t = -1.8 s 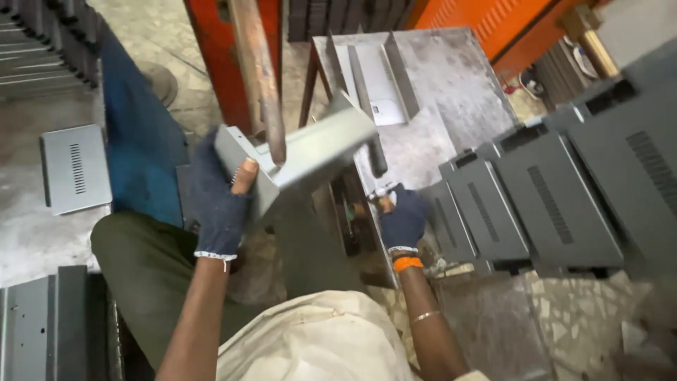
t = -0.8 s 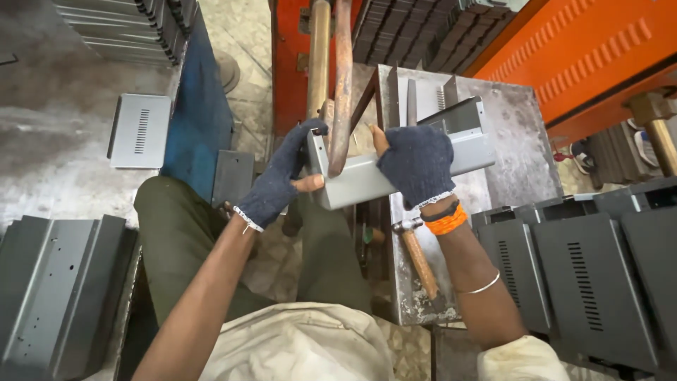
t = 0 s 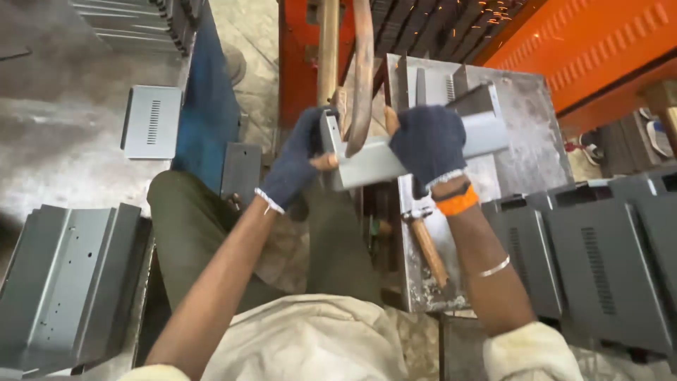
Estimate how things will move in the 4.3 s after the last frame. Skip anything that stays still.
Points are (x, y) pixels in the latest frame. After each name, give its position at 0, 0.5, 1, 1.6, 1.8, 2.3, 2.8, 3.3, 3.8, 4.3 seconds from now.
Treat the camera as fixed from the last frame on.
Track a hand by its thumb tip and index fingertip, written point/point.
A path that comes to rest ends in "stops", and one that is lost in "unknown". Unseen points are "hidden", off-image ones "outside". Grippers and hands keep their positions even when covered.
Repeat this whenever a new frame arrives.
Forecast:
grey sheet-metal enclosure: (413, 146) (407, 136) (408, 148) (336, 209) (337, 218) (264, 120) (258, 121) (258, 124) (266, 111) (279, 103)
left hand: (344, 162)/(331, 113) (341, 149)/(330, 111) (305, 135)/(325, 117) (236, 186)/(253, 179) (247, 186)/(256, 194) (319, 122)/(300, 129) (313, 115)/(299, 119) (311, 120)/(301, 121) (315, 116)/(308, 106) (328, 106)/(318, 104)
right hand: (391, 118)/(401, 133) (393, 121)/(395, 123) (385, 118)/(400, 134) (395, 190)/(387, 212) (422, 196)/(390, 189) (345, 188)/(368, 136) (344, 184)/(366, 133) (340, 185)/(361, 138) (363, 155)/(365, 127) (371, 143)/(376, 129)

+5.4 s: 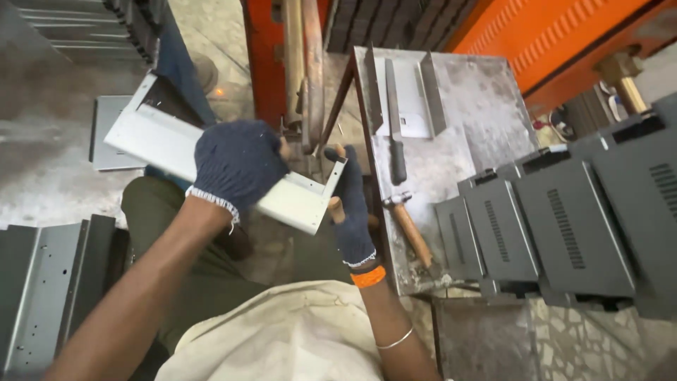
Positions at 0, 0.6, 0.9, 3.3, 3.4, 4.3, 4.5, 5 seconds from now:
grey sheet-metal enclosure: (222, 164) (366, 278) outside hidden hidden hidden hidden hidden
stack of grey vented enclosures: (555, 222) (555, 222) (555, 222) (599, 201) (597, 184) (584, 126) (583, 120) (587, 104)
left hand: (281, 151)/(264, 162) (435, 273)/(397, 298) (626, 289)/outside unknown
right hand: (332, 206)/(343, 145) (517, 194)/(492, 220) unknown

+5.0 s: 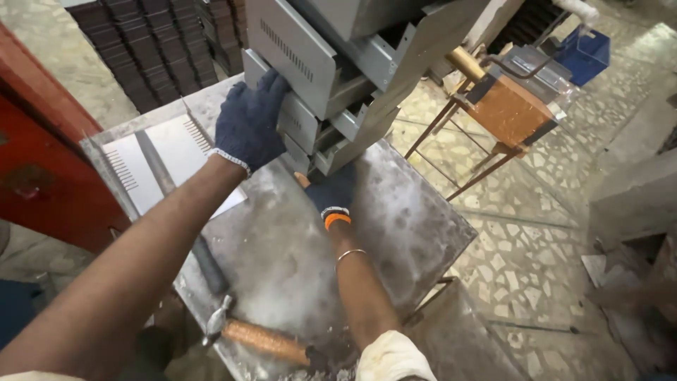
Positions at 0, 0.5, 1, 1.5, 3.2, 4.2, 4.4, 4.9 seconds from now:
stack of grey vented enclosures: (333, 64) (284, 28) outside stops
left hand: (276, 131)/(287, 75) (287, 204)/(268, 163) outside outside outside outside outside outside
right hand: (294, 175)/(344, 155) (295, 175)/(315, 162) (263, 227)/(282, 205) outside outside unknown

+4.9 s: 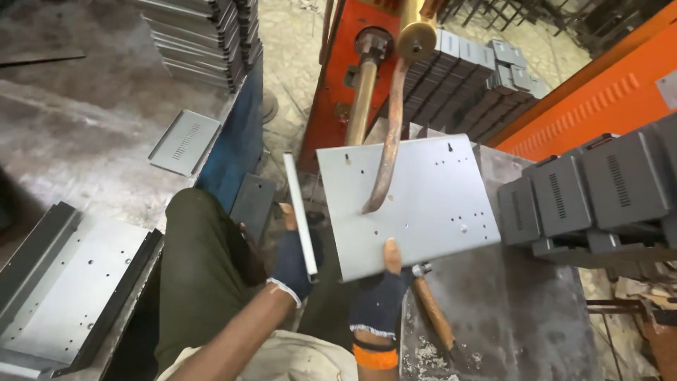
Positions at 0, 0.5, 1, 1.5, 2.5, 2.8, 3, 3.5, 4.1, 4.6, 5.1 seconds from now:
grey sheet-metal chassis with holes: (407, 206) (402, 208) (405, 205) (398, 165) (408, 162) (407, 161) (409, 162) (403, 169) (396, 181) (404, 175) (405, 175)
small vented metal end panel: (300, 217) (318, 221) (319, 215) (315, 179) (330, 171) (329, 169) (330, 175) (325, 201) (364, 245) (370, 246) (372, 247)
left hand: (282, 209)/(309, 234) (306, 202)/(325, 227) (326, 221)/(330, 209) (343, 233)/(312, 180) (356, 233)/(315, 163) (355, 232)/(315, 164) (356, 237)/(316, 167) (325, 219)/(299, 172) (327, 194)/(341, 178) (334, 198)/(345, 187) (334, 202)/(343, 189)
right hand: (391, 250)/(388, 229) (385, 252)/(378, 237) (385, 234)/(394, 230) (387, 188)/(393, 191) (396, 195)/(400, 192) (395, 195)/(399, 190) (393, 202)/(401, 196) (405, 206)/(409, 197) (429, 211)/(425, 205) (431, 212)/(428, 205) (434, 214)/(434, 210)

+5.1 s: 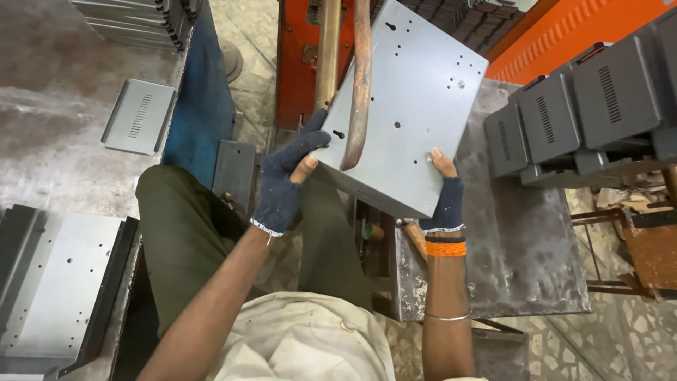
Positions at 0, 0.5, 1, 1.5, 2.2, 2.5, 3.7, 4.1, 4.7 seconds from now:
grey sheet-metal chassis with holes: (402, 111) (403, 103) (399, 86) (391, 88) (368, 83) (356, 83) (352, 186) (357, 171) (410, 154)
small vented metal end panel: (370, 196) (376, 192) (386, 177) (369, 173) (340, 171) (326, 168) (339, 204) (339, 193) (326, 164)
left hand: (322, 153)/(331, 137) (323, 148)/(330, 133) (347, 160)/(337, 124) (329, 156)/(315, 120) (290, 152)/(286, 122) (274, 145)/(269, 120) (341, 134)/(326, 114) (346, 141)/(326, 103) (341, 174)/(327, 115)
right hand: (435, 153)/(435, 147) (435, 147)/(435, 141) (445, 119)/(436, 116) (436, 121)/(428, 120) (414, 127)/(405, 121) (394, 122)/(381, 121) (364, 144)/(358, 141) (374, 125)/(376, 127) (380, 127)/(389, 134)

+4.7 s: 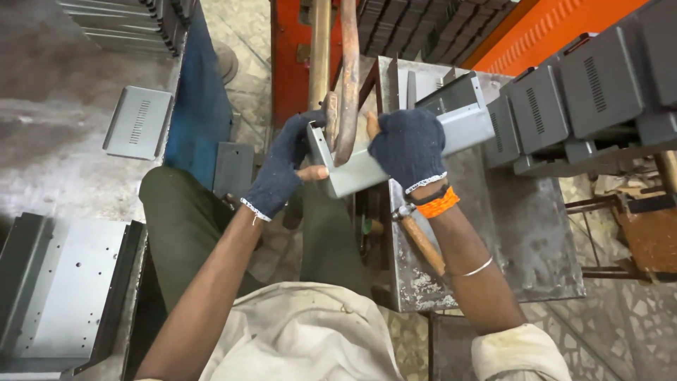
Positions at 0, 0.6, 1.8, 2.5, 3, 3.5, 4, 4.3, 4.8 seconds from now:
grey sheet-metal chassis with holes: (402, 148) (401, 142) (400, 146) (335, 221) (297, 205) (253, 119) (255, 116) (255, 115) (256, 121)
small vented metal end panel: (320, 161) (319, 162) (322, 163) (334, 215) (364, 224) (339, 174) (340, 179) (343, 177) (346, 183)
left hand: (336, 170)/(320, 113) (332, 177)/(317, 121) (298, 134)/(327, 123) (248, 187)/(270, 176) (301, 170)/(289, 203) (313, 116)/(299, 112) (310, 118)/(296, 119) (310, 114)/(294, 115) (309, 129)/(299, 125)
right hand: (372, 123)/(381, 130) (367, 129)/(379, 141) (375, 127)/(385, 137) (423, 205)/(409, 214) (444, 207)/(419, 175) (336, 167)/(367, 124) (337, 183)/(364, 132) (337, 180)/(359, 135) (339, 190)/(358, 146)

